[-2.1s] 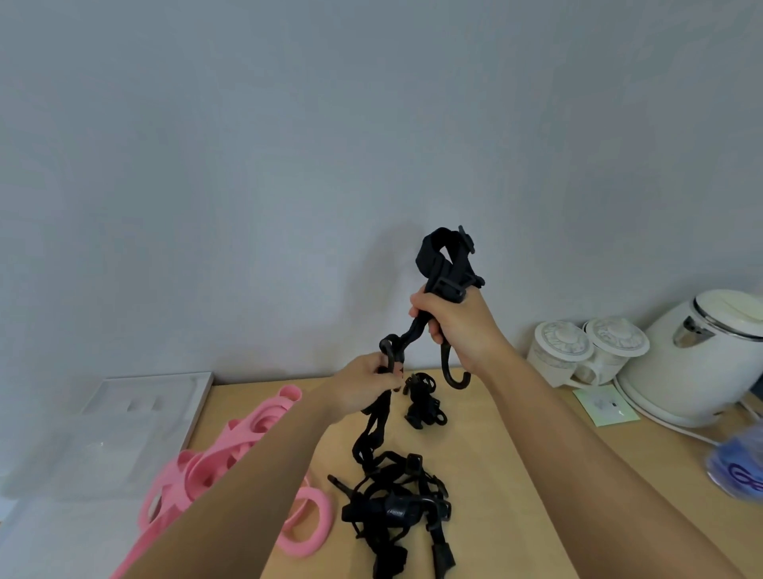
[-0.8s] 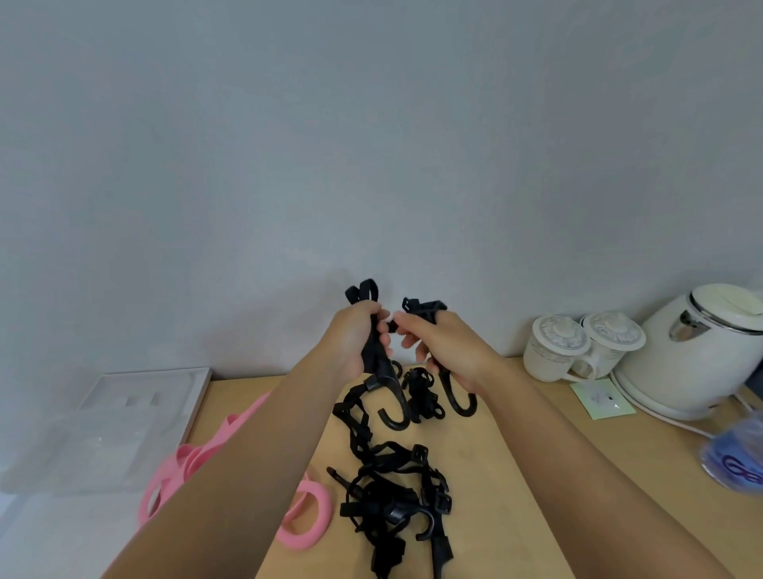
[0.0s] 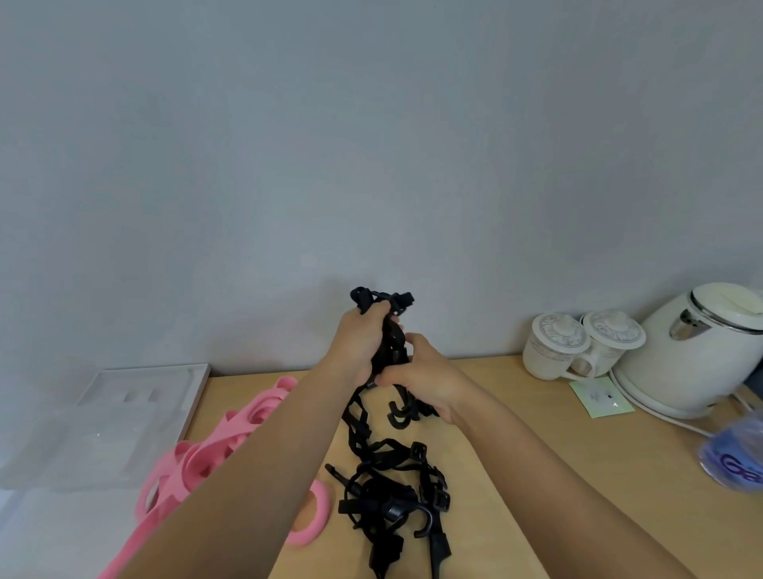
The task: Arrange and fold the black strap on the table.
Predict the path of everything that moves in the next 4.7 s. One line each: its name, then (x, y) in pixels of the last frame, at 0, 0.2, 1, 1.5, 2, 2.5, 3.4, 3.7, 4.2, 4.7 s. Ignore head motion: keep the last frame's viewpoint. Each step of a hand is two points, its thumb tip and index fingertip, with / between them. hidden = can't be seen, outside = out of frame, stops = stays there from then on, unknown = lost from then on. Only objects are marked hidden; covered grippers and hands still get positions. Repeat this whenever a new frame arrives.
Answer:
black hooked strap: (389, 337) (389, 335) (394, 355) (381, 372) (386, 355) (374, 346) (364, 349) (375, 354) (378, 364) (388, 350)
left hand: (389, 304)/(398, 311) (378, 283)/(395, 297) (398, 369)/(413, 325) (404, 311)/(399, 329) (351, 269)/(354, 282) (334, 250)/(335, 275) (346, 252)/(352, 270) (360, 287)/(359, 301) (405, 330)/(394, 350) (397, 388)/(392, 380)
right hand: (373, 381)/(388, 343) (380, 379)/(373, 381) (407, 351)/(400, 359) (404, 285)/(409, 289) (371, 359)/(351, 370) (371, 387)/(366, 392) (339, 389)/(360, 373) (389, 368)/(391, 358) (403, 392)/(402, 361) (395, 363)/(405, 344)

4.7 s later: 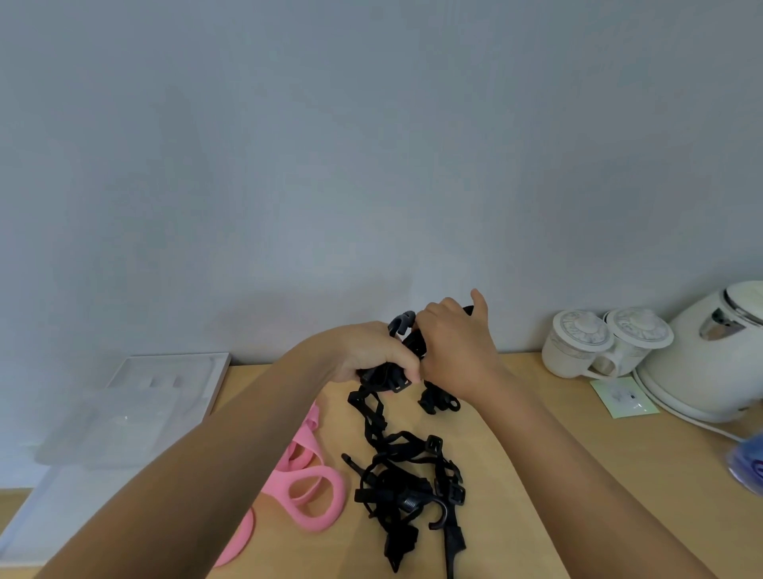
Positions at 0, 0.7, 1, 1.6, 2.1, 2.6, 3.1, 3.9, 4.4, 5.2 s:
black hooked strap: (405, 343) (409, 346) (408, 341) (408, 362) (405, 371) (404, 371) (404, 374) (402, 370) (409, 359) (415, 347)
left hand: (414, 381)/(409, 373) (390, 384)/(389, 376) (416, 389)/(404, 371) (392, 369)/(387, 366) (398, 409)/(391, 385) (402, 405)/(398, 322) (406, 406)/(390, 351) (403, 395)/(395, 389) (387, 362)/(387, 364) (384, 365)/(386, 360)
right hand: (413, 356)/(422, 337) (388, 351)/(391, 325) (401, 330)/(404, 343) (401, 381)/(389, 319) (390, 385)/(393, 353) (378, 417)/(386, 365) (411, 374)/(408, 360) (404, 373)/(404, 357) (404, 396)/(398, 332) (436, 336)/(445, 348)

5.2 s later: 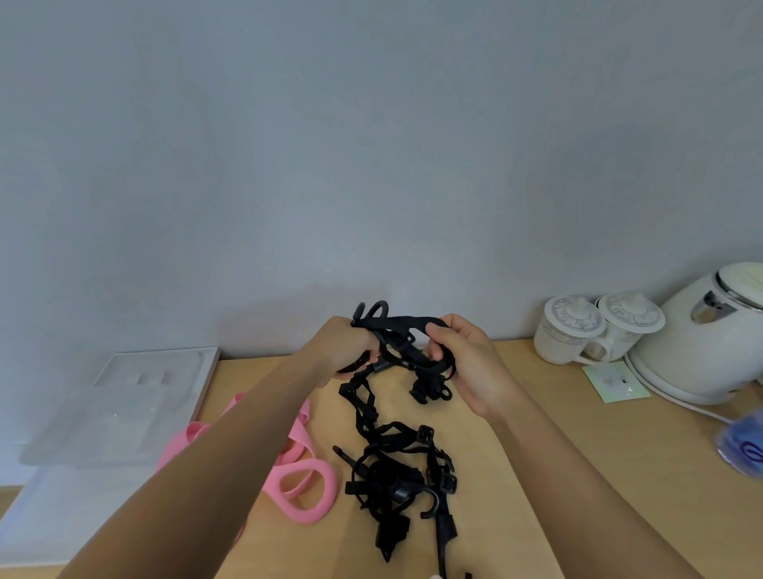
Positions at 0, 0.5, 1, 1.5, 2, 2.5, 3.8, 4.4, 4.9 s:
black hooked strap: (403, 338) (404, 335) (394, 337) (402, 345) (417, 357) (440, 401) hidden (428, 295) (436, 310)
left hand: (373, 357)/(374, 352) (384, 363)/(382, 360) (369, 348)/(365, 341) (380, 348)/(388, 341) (405, 387)/(402, 373) (422, 454)/(425, 446) unknown
right hand: (424, 327)/(433, 338) (442, 308)/(442, 310) (424, 364)/(428, 345) (395, 365)/(392, 370) (446, 370)/(436, 365) (431, 360)/(424, 359) unknown

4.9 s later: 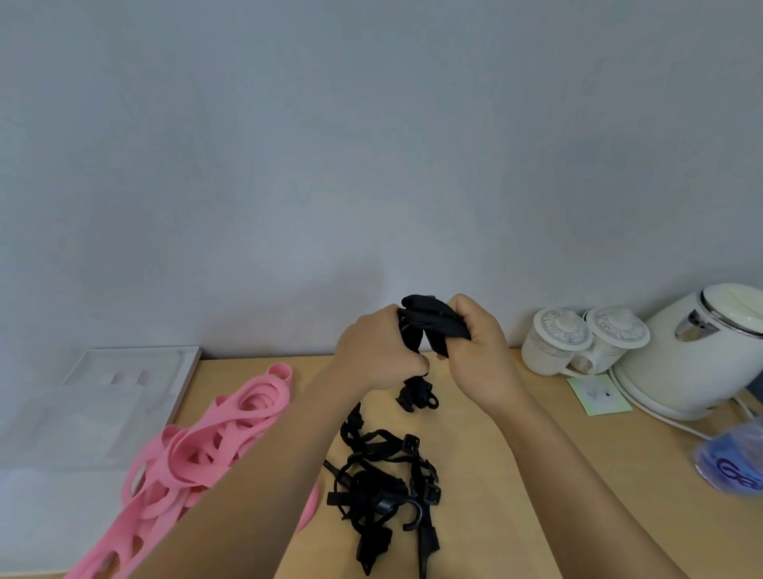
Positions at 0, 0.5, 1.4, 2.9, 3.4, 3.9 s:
black hooked strap: (427, 320) (429, 327) (398, 345) (390, 344) (386, 352) (420, 348)
left hand: (417, 359)/(408, 338) (421, 352)/(404, 343) (377, 357)/(370, 357) unknown
right hand: (448, 331)/(446, 334) (465, 340)/(450, 337) (419, 368)/(411, 358) (406, 343)/(392, 334) (400, 347)/(374, 311) (434, 377)/(419, 337)

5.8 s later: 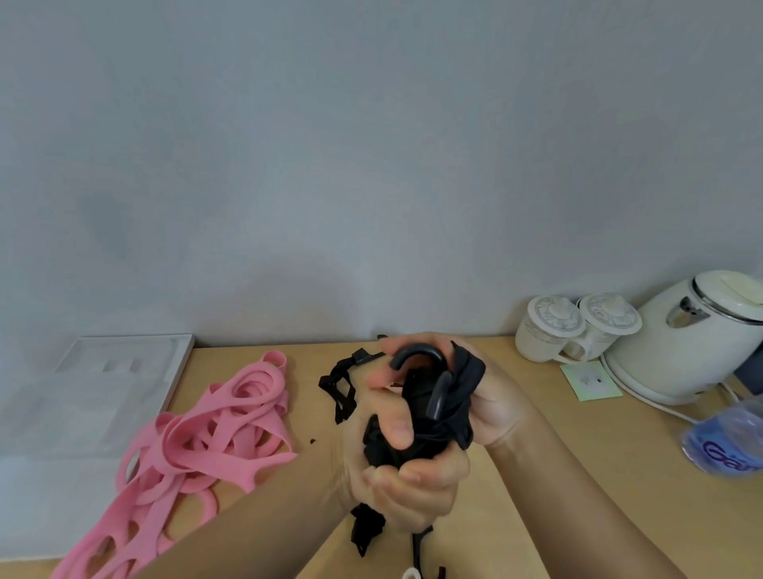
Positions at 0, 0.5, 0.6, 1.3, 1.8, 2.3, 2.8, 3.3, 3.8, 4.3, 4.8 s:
black hooked strap: hidden (408, 376) (410, 374) (422, 332) (394, 321) (387, 315) (384, 309) (389, 314) (381, 317) (387, 312) (394, 312)

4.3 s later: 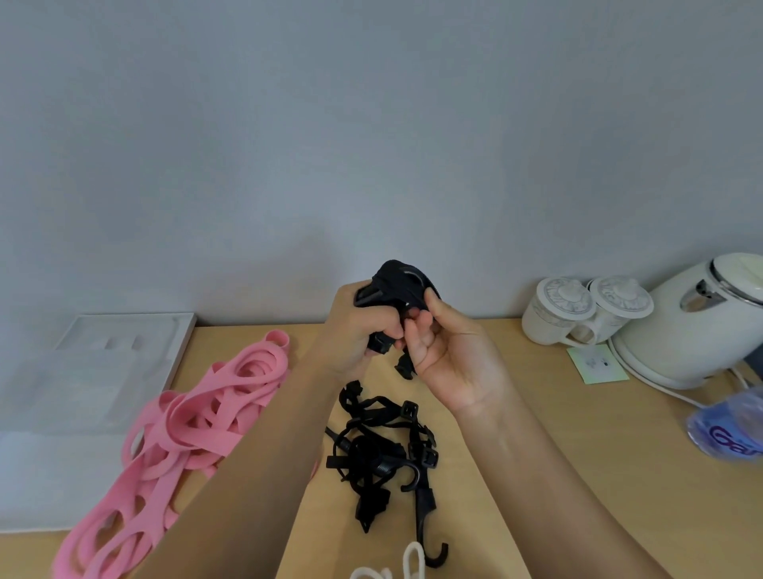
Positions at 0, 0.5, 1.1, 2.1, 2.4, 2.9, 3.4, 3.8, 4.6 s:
black hooked strap: (395, 293) (404, 292) (405, 304) (396, 298) (404, 301) (413, 329) (451, 341) (444, 342) (468, 339)
left hand: (404, 335)/(411, 321) (410, 331)/(411, 323) (414, 341)/(418, 336) (413, 329)/(411, 325) (413, 332)/(411, 334) (421, 352)/(409, 311) (433, 365)/(423, 334) (395, 358)/(395, 340) (372, 332)/(370, 326)
right hand: (414, 290)/(409, 292) (428, 292)/(415, 319) (413, 307)/(426, 332) (419, 296)/(420, 295) (433, 326)/(425, 320) (414, 318)/(416, 299) (445, 337)/(442, 333) (444, 334)/(448, 339) (384, 356)/(368, 313)

